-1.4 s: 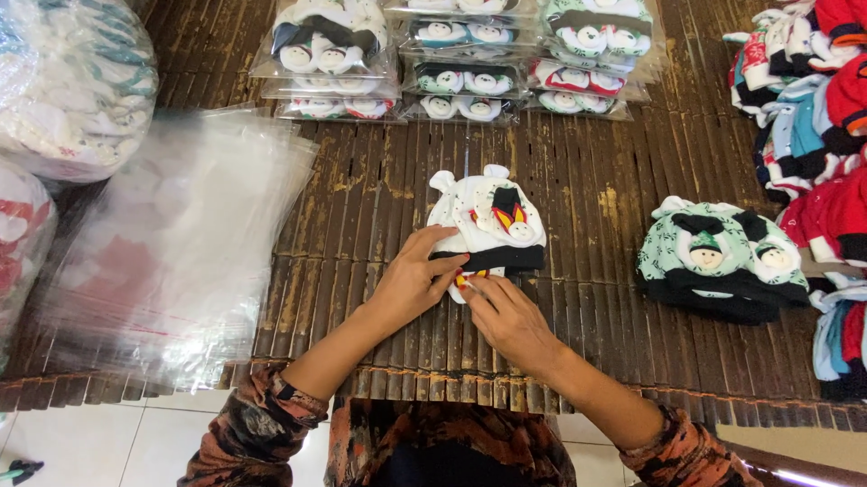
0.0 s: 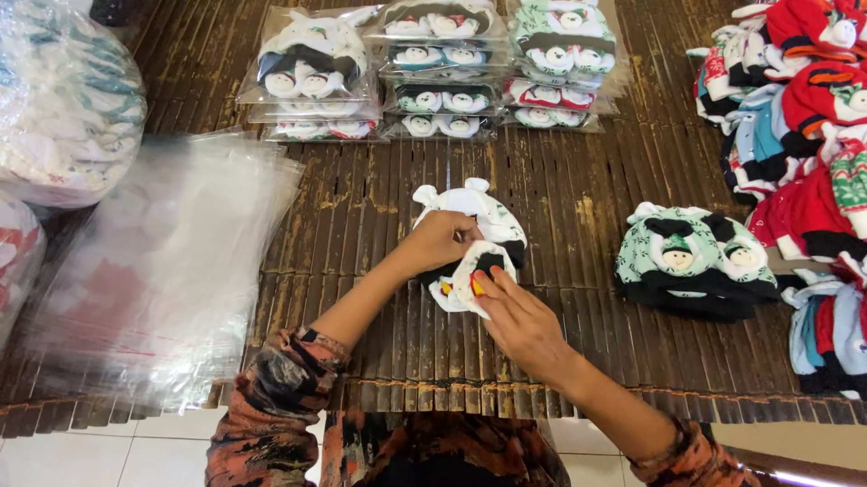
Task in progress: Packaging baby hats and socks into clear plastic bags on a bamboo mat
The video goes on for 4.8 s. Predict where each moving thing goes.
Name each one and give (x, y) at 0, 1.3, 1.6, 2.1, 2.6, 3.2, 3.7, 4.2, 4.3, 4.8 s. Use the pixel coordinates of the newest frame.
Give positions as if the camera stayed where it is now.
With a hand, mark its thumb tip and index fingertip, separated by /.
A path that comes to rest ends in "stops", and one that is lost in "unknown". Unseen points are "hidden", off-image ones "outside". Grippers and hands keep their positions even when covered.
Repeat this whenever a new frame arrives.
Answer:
white baby hat with black brim: (477, 230) (468, 233) (464, 231) (464, 232) (459, 232) (459, 232) (459, 234) (456, 231) (458, 232) (453, 241)
white baby sock with rabbit face: (485, 276) (497, 281) (497, 282) (498, 285) (494, 285) hidden hidden hidden hidden (491, 293)
left hand: (474, 247)/(478, 242) (469, 267)/(482, 255) (468, 271)/(480, 265) (453, 279)/(462, 275) (431, 286)/(430, 273) (436, 294)/(437, 284) (431, 284)/(438, 274) (430, 272)/(445, 248) (409, 257)/(428, 241) (177, 284)/(170, 277)
right hand: (482, 307)/(478, 298) (494, 276)/(496, 266) (498, 280)/(499, 273) (509, 276)/(512, 263) (512, 259)/(508, 257) (475, 279)/(468, 276) (473, 279)/(468, 266) (472, 270)/(473, 257) (474, 264)/(473, 252) (509, 284)/(499, 279)

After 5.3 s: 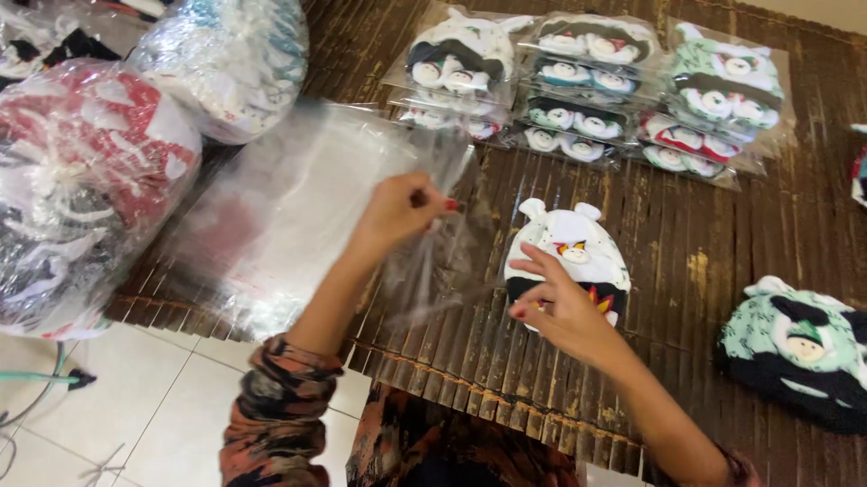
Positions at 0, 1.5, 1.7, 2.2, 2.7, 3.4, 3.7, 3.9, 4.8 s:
white baby hat with black brim: (566, 254) (561, 252) (594, 262) (640, 339) (602, 319) (599, 298) (598, 284) (608, 277) (620, 281)
white baby sock with rabbit face: hidden (537, 310) (558, 313) (650, 419) (615, 382) (597, 362) (612, 345) (626, 341) (637, 340)
white baby sock with rabbit face: (601, 310) (589, 314) (618, 323) (701, 395) (664, 360) (648, 342) (650, 307) (660, 306) (680, 301)
clear plastic bag: (433, 250) (511, 195) (524, 191) (551, 215) (547, 202) (539, 205) (523, 205) (515, 197) (533, 214)
left hand: (445, 209)/(436, 206) (519, 229)/(520, 224) (534, 222)/(538, 217) (591, 273)/(585, 281) (585, 249)/(598, 239) (593, 282)/(616, 265) (593, 288)/(615, 262) (595, 284)/(611, 257) (615, 284)/(628, 250)
right hand: (515, 305)/(523, 248) (562, 262)/(575, 254) (597, 277)/(615, 256) (662, 338)/(678, 293) (620, 312)/(615, 273) (611, 287)/(621, 250) (658, 271)/(654, 257) (689, 282)/(643, 277) (629, 296)/(641, 290)

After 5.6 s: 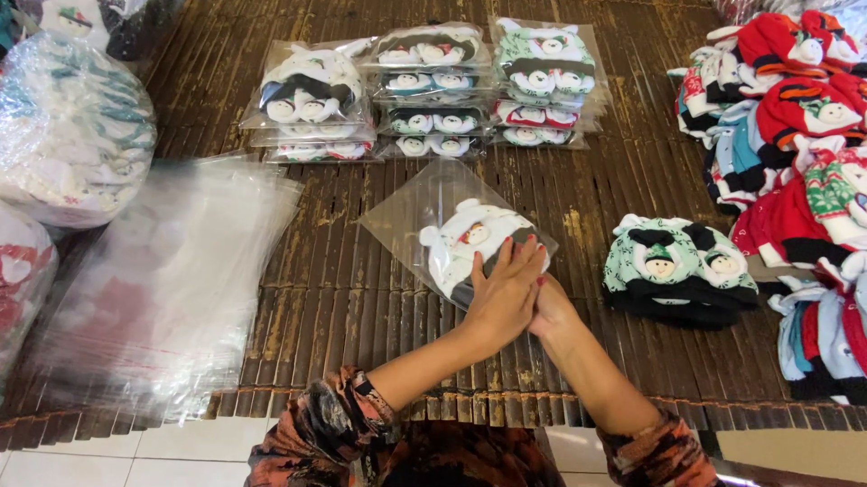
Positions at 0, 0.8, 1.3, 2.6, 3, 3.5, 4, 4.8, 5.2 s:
white baby hat with black brim: (477, 243) (453, 233) (447, 234) (453, 219) (460, 227) (460, 232) (377, 134) (313, 58) (310, 59)
white baby sock with rabbit face: hidden (461, 280) (456, 286) (441, 254) (446, 275) (444, 280) (349, 197) (281, 95) (280, 91)
white baby sock with rabbit face: hidden (497, 261) (488, 265) (486, 246) (487, 270) (486, 278) (406, 193) (328, 98) (324, 90)
clear plastic bag: (458, 233) (457, 244) (457, 259) (458, 240) (462, 239) (461, 243) (380, 152) (313, 68) (308, 71)
left hand: (533, 287)/(541, 250) (522, 309)/(539, 277) (442, 310)/(447, 306) (401, 266)/(374, 215) (402, 293)/(400, 243) (426, 259)/(389, 224) (334, 201)/(326, 147) (268, 89)/(267, 71) (273, 89)/(249, 62)
right hand: (520, 284)/(519, 274) (507, 308)/(496, 293) (584, 293)/(569, 302) (535, 255)/(529, 257) (526, 287)/(527, 289) (509, 265)/(523, 243) (452, 191)/(444, 157) (372, 108)/(360, 93) (466, 131)/(453, 120)

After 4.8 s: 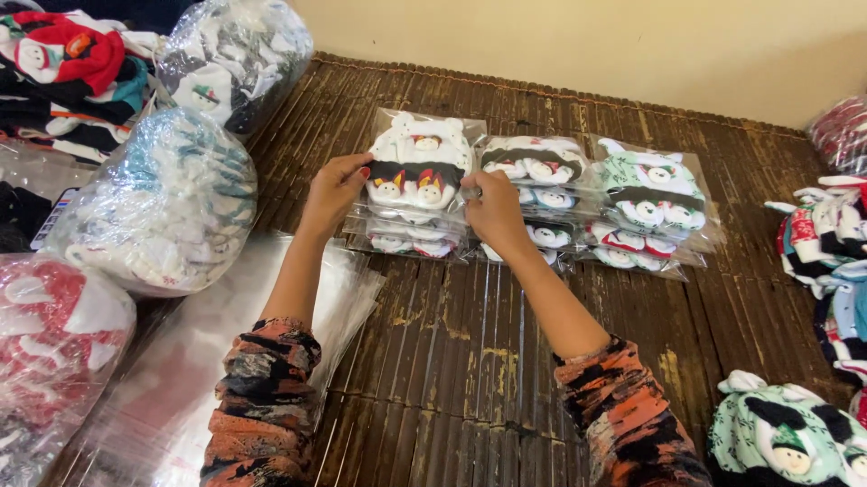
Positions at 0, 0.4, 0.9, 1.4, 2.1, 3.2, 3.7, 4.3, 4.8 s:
green leaf-print baby hat: (793, 440) (793, 440) (793, 440) (811, 421) (573, 411) (569, 384) (555, 389) (562, 373) (568, 356)
green baby sock with snowman face: (786, 444) (786, 444) (786, 444) (683, 438) (553, 431) (541, 398) (541, 398) (641, 370) (583, 392)
green baby sock with snowman face: (848, 444) (848, 444) hidden hidden (618, 433) (628, 357) (650, 378) stops
left hand: (369, 174)/(372, 157) (378, 178)/(357, 149) (529, 362)/(541, 335) (555, 423)/(570, 405) (553, 393)/(543, 358) (519, 343)/(503, 311) (513, 339)/(503, 308) (540, 409)/(551, 393) (549, 364)/(551, 361)
right hand: (469, 204)/(460, 188) (581, 254)/(568, 240) outside/(771, 387) (857, 432)/(846, 406) (616, 432)/(602, 408) (652, 365)/(643, 354) (579, 421)/(579, 380) (686, 373)/(663, 365) (576, 413)/(581, 401)

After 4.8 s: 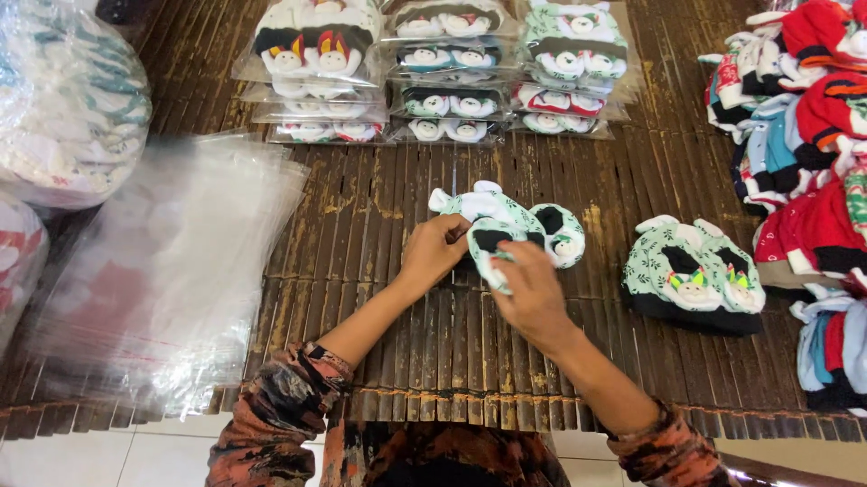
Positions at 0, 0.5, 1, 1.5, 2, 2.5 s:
green baby sock with snowman face: (497, 254) (471, 274) (470, 277) (471, 277) (471, 273) hidden
left hand: (468, 235)/(471, 233) (472, 251)/(476, 246) (456, 278)/(470, 251) (451, 277)/(469, 255) (444, 283)/(453, 270) (494, 258)/(501, 249)
right hand: (492, 275)/(493, 260) (465, 292)/(461, 263) (484, 278)/(483, 273) (480, 278)/(479, 268) (491, 258)/(490, 245) (560, 265)/(555, 231)

